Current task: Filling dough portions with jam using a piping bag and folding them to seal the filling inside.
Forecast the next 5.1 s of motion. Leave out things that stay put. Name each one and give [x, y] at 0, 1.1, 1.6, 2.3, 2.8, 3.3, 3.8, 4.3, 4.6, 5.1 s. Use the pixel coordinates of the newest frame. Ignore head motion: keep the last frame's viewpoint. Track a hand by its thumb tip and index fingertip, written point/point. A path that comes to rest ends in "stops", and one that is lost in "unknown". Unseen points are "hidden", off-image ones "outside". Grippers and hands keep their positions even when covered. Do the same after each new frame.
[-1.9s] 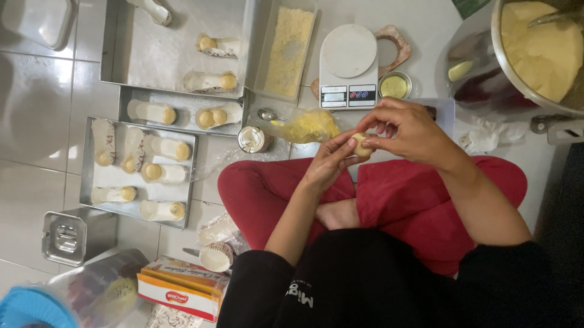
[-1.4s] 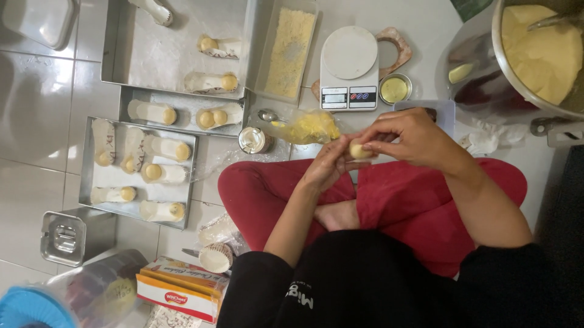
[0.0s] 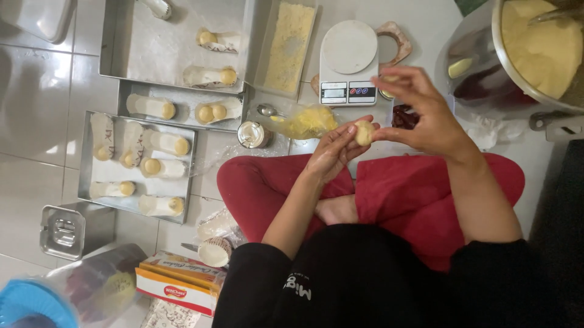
smooth yellow dough ball: [363, 133] [367, 135] [368, 148] [359, 130] [368, 142] [365, 141] [356, 127] [349, 132] [338, 169] [340, 112]
left hand: [355, 125]/[370, 117] [351, 137]/[361, 121] [359, 137]/[376, 132] [354, 136]/[354, 114] [357, 136]/[372, 125] [359, 136]/[370, 121] [326, 128]/[360, 121] [314, 135]/[339, 133] [301, 161]/[310, 156] [239, 138]/[247, 132]
right hand: [369, 142]/[372, 83] [362, 146]/[359, 114] [369, 158]/[366, 143] [369, 130]/[365, 129] [363, 160]/[361, 124] [368, 170]/[369, 117] [355, 139]/[348, 133] [346, 134]/[346, 119] [340, 165]/[340, 158] [342, 113]/[345, 97]

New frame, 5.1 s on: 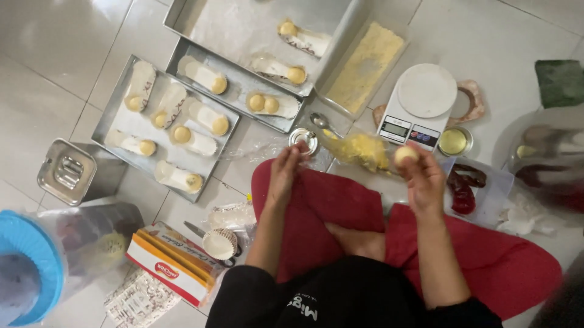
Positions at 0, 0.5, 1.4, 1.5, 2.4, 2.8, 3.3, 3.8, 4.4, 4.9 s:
smooth yellow dough ball: [405, 157] [326, 128] hidden hidden [285, 107] stops
left hand: [297, 148]/[304, 143] [270, 117]/[269, 106] [274, 122]/[275, 115] [274, 122]/[274, 116] [280, 120]/[284, 107] [279, 121]/[283, 108] [280, 118]/[286, 104] [282, 120]/[285, 111] stops
right hand: [407, 158]/[413, 144] [321, 135]/[326, 115] [291, 118]/[286, 105] [290, 119]/[286, 109] [293, 114]/[290, 112] [302, 118]/[292, 110] [324, 110]/[307, 104] [296, 112]/[295, 109] [297, 113]/[289, 106] [293, 112]/[288, 109]

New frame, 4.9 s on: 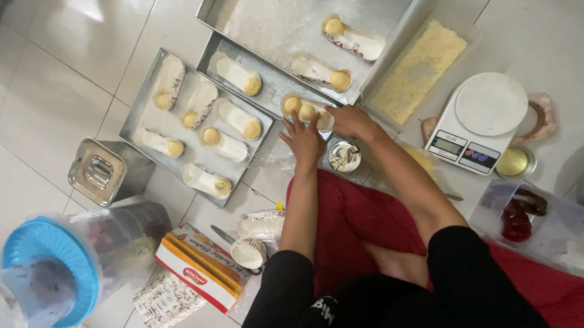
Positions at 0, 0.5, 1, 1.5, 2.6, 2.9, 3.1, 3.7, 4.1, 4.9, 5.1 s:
left hand: [317, 132]/[320, 115] [315, 128]/[320, 117] [314, 128]/[320, 119] [314, 131]/[317, 115] [308, 167]/[275, 161] [374, 240]/[361, 220] [419, 291]/[430, 266] [424, 300]/[430, 270] [429, 300]/[434, 271] [439, 282]/[447, 254] [452, 280]/[459, 254]
right hand: [333, 122]/[326, 116] [345, 120]/[332, 117] [342, 127]/[327, 128] [344, 121]/[330, 109] [469, 220]/[465, 193] [477, 226]/[473, 197] [481, 237]/[476, 206] [545, 254]/[527, 217] [539, 251]/[522, 217] [556, 217]/[566, 204] [528, 208]/[535, 198]

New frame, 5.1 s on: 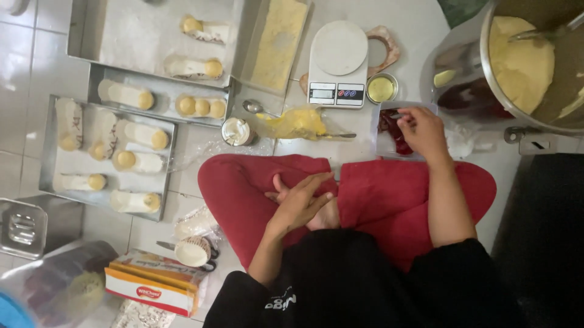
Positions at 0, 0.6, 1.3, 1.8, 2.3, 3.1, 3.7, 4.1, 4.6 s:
yellow dough portion: hidden hidden hidden hidden hidden [577, 62] [301, 148] [296, 156] [314, 166]
left hand: [332, 197]/[334, 174] [325, 191]/[327, 171] [331, 136]/[337, 124] [475, 150]/[501, 102] [466, 146]/[504, 95] [465, 132]/[496, 82] [294, 152]/[293, 143] [286, 160]/[284, 140] [316, 171]/[311, 157]
right hand: [398, 122]/[399, 112] [365, 83]/[382, 90] [327, 167]/[328, 130] [523, 31]/[548, 0] [474, 86]/[478, 76] outside [313, 187]/[315, 148] [311, 173]/[307, 158] [322, 174]/[311, 146]

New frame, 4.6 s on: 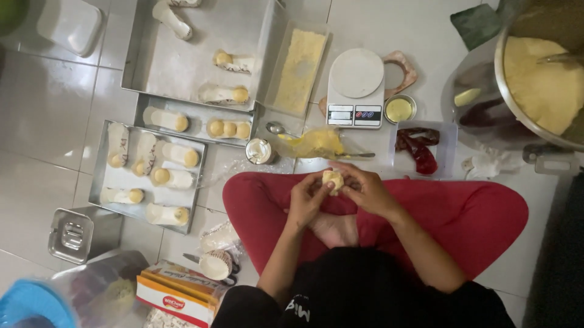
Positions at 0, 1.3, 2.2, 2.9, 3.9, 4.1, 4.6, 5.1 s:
yellow dough portion: [333, 180] [352, 65] [352, 68] [322, 173] [319, 187] [321, 187] [328, 188] [332, 190]
left hand: [335, 185]/[330, 171] [318, 169]/[318, 152] [317, 170]/[318, 153] [329, 182]/[319, 150] [319, 196]/[318, 174] [322, 192]/[310, 165] [324, 193]/[328, 171] [336, 201]/[330, 172]
right hand: [340, 188]/[330, 160] [375, 59]/[378, 45] [351, 74]/[354, 64] [326, 172]/[321, 164] [505, 118]/[572, 97] [474, 139]/[539, 128] [337, 202]/[328, 201] [338, 193]/[337, 172]

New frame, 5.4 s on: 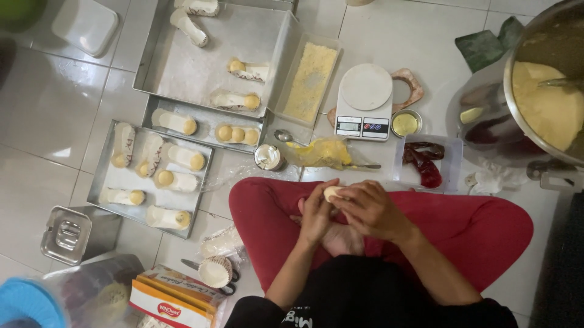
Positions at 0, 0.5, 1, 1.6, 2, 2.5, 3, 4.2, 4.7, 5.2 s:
yellow dough portion: [333, 194] [340, 198] [328, 202] [334, 184] [339, 190] [332, 184] [315, 202] [330, 179] [332, 181] [339, 182]
left hand: [333, 194]/[338, 177] [343, 207]/[344, 180] [312, 179]/[337, 187] [312, 180]/[320, 169] [341, 189]/[335, 172] [328, 180]/[330, 180] [294, 180]/[315, 196] [329, 177]/[329, 176] [324, 177]/[314, 160] [329, 176]/[332, 178]
right hand: [342, 207]/[336, 203] [346, 202]/[342, 198] [324, 211]/[327, 188] [327, 204]/[337, 169] [344, 188]/[344, 169] [337, 189]/[340, 172] [315, 216]/[321, 190] [326, 193]/[340, 159] [329, 195]/[341, 154] [340, 183]/[343, 174]

